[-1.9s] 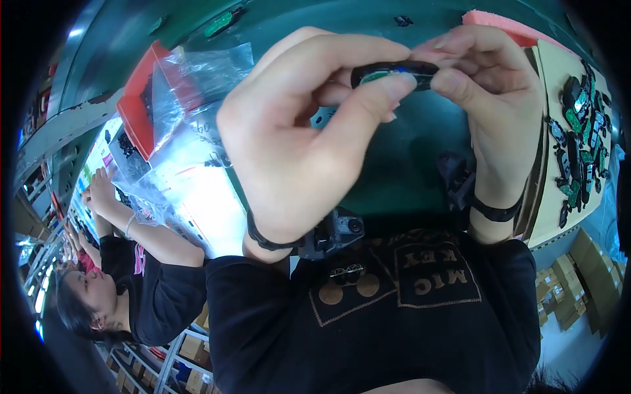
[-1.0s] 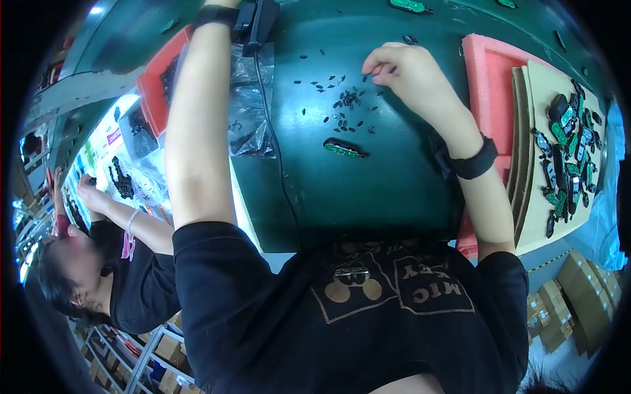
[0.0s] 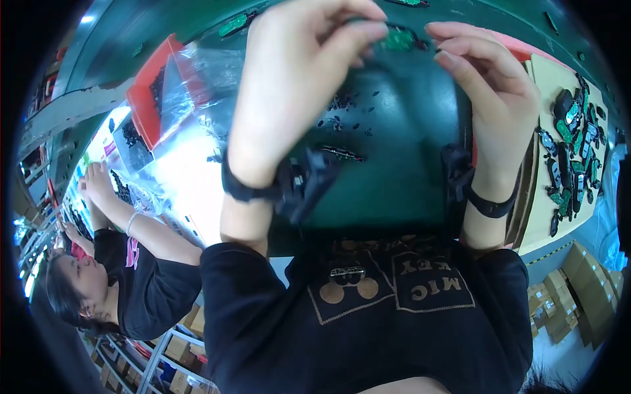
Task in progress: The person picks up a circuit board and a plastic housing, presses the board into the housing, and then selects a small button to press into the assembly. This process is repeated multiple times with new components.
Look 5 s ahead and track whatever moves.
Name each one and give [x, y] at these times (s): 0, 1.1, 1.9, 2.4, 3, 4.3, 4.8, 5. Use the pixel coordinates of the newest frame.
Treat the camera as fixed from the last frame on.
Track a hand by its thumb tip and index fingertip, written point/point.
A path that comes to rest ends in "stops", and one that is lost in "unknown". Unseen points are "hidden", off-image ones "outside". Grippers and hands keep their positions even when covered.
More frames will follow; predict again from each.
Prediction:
green circuit board in black housing: [396, 38] [409, 87] hidden hidden hidden hidden hidden hidden
green circuit board in black housing: [235, 25] [235, 25] [238, 17] [240, 12] [400, 62] [410, 89] hidden hidden
left hand: [372, 29]/[375, 22] [373, 90]/[376, 66] outside [228, 25]/[223, 13] [374, 73]/[378, 42] [391, 94]/[402, 60] outside outside
right hand: [444, 56]/[441, 41] [430, 90]/[428, 59] [382, 83]/[379, 80] [405, 47]/[396, 43] [452, 72]/[446, 58] [452, 87]/[448, 53] [363, 57]/[354, 53] [349, 66]/[342, 63]

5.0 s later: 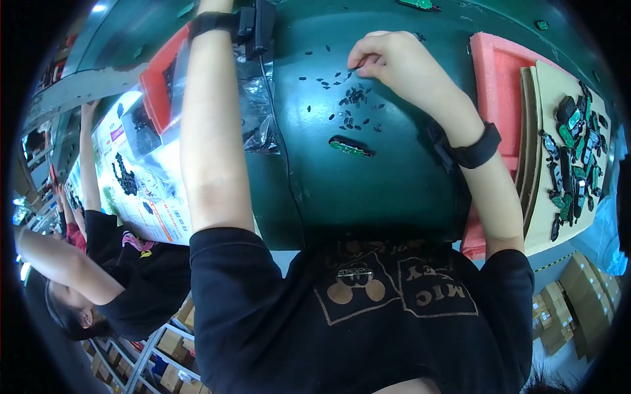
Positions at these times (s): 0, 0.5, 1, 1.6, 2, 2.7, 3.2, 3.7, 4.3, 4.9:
green circuit board in black housing: hidden hidden hidden [316, 17] [389, 51] [420, 75] [432, 81] [397, 85] hidden hidden
left hand: outside outside outside [315, 29]/[324, 1] [369, 59]/[370, 25] [383, 83]/[387, 46] [382, 88]/[400, 61] [376, 92]/[377, 58] outside outside
right hand: [361, 64]/[355, 61] [367, 76]/[361, 71] [365, 80]/[366, 74] [408, 41]/[401, 38] [461, 59]/[458, 46] [442, 86]/[456, 69] [436, 96]/[451, 78] [434, 91]/[436, 50] [405, 85]/[396, 63] [386, 98]/[386, 95]

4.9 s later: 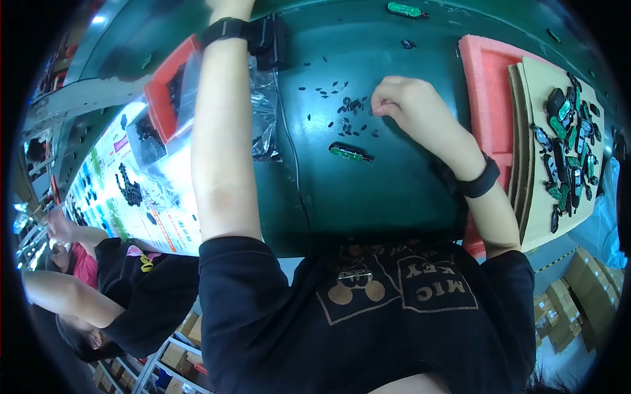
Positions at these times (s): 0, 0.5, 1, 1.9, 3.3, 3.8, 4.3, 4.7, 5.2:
green circuit board in black housing: hidden hidden [389, 62] [409, 98] [398, 31] hidden hidden hidden hidden
green circuit board in black housing: hidden hidden hidden hidden hidden hidden hidden [352, 35] [392, 86]
left hand: outside outside [388, 66]/[391, 44] [399, 112]/[393, 74] [383, 18]/[381, 5] outside outside/[258, 1] [355, 56]/[355, 34] [385, 98]/[384, 63]
right hand: [381, 105]/[380, 102] [431, 49]/[421, 39] [478, 65]/[472, 48] [446, 108]/[452, 89] [440, 76]/[436, 47] [387, 105]/[382, 99] [372, 110]/[370, 106] [417, 69]/[414, 64] [439, 90]/[438, 74]

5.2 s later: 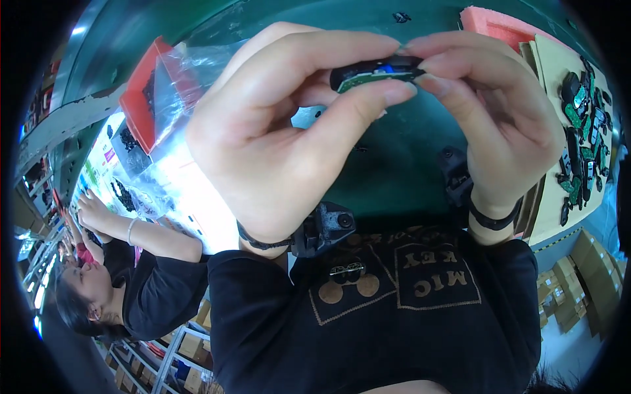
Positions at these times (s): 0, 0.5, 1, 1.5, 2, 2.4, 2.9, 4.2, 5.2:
green circuit board in black housing: [378, 74] [392, 86] hidden hidden hidden hidden hidden hidden hidden
green circuit board in black housing: hidden hidden hidden hidden hidden hidden outside [422, 69] [440, 106]
left hand: [370, 89]/[366, 45] [371, 97]/[372, 51] outside outside outside outside outside [404, 79]/[417, 30] [422, 122]/[444, 78]
right hand: [440, 77]/[439, 57] [448, 73]/[442, 44] [403, 68]/[396, 56] [360, 107]/[360, 103] [360, 111]/[359, 108] [356, 115]/[356, 111] [364, 110]/[365, 110] [477, 73]/[479, 56] [497, 114]/[504, 104]

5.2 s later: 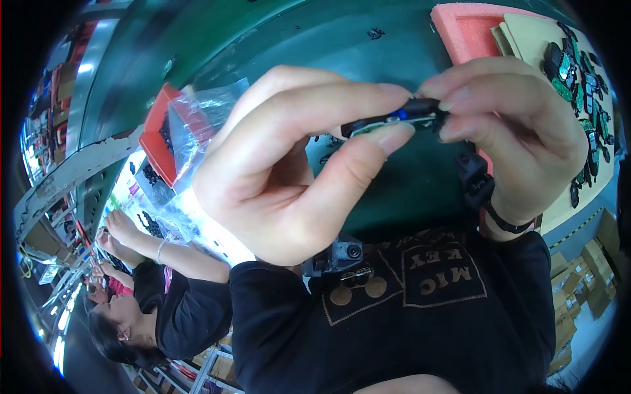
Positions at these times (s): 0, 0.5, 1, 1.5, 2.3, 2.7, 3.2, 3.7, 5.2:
green circuit board in black housing: [394, 118] [328, 45] [312, 44] stops
green circuit board in black housing: hidden hidden hidden hidden [202, 41] [163, 92] [152, 119] [114, 174] [300, 143]
left hand: [376, 137]/[379, 96] [319, 44]/[318, 28] [236, 1]/outside [229, 6]/[223, 9] [198, 37]/[187, 31] [157, 101]/[141, 89] [146, 137]/[123, 124] [132, 154]/[114, 135] [297, 158]/[274, 116]
right hand: [457, 111]/[456, 100] [424, 56]/[414, 40] [457, 87]/[449, 71] [473, 166]/[469, 158] [475, 192]/[473, 184] [467, 196]/[463, 189] [445, 228]/[446, 224] [392, 208]/[387, 201] [357, 123]/[342, 116]

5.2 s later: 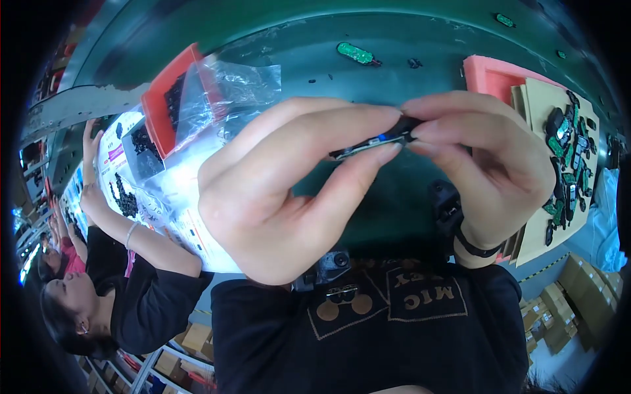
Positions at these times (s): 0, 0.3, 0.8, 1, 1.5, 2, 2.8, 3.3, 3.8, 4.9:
green circuit board in black housing: [375, 141] [401, 121] [380, 95] [316, 19] hidden hidden hidden hidden hidden hidden
green circuit board in black housing: hidden hidden hidden hidden hidden hidden [351, 68] [389, 101] [389, 104] hidden
left hand: [361, 155]/[363, 108] [371, 146]/[375, 108] [372, 95]/[369, 67] [295, 19]/[295, 10] outside outside [343, 77]/[341, 44] [372, 112]/[373, 76] [375, 111]/[377, 77] [266, 1]/outside
right hand: [425, 139]/[426, 129] [409, 129]/[416, 109] [426, 90]/[415, 72] [436, 71]/[429, 60] [421, 64]/[413, 53] [418, 59]/[411, 51] [408, 66]/[406, 59] [420, 99]/[422, 89] [422, 101]/[427, 74] [412, 61]/[409, 57]

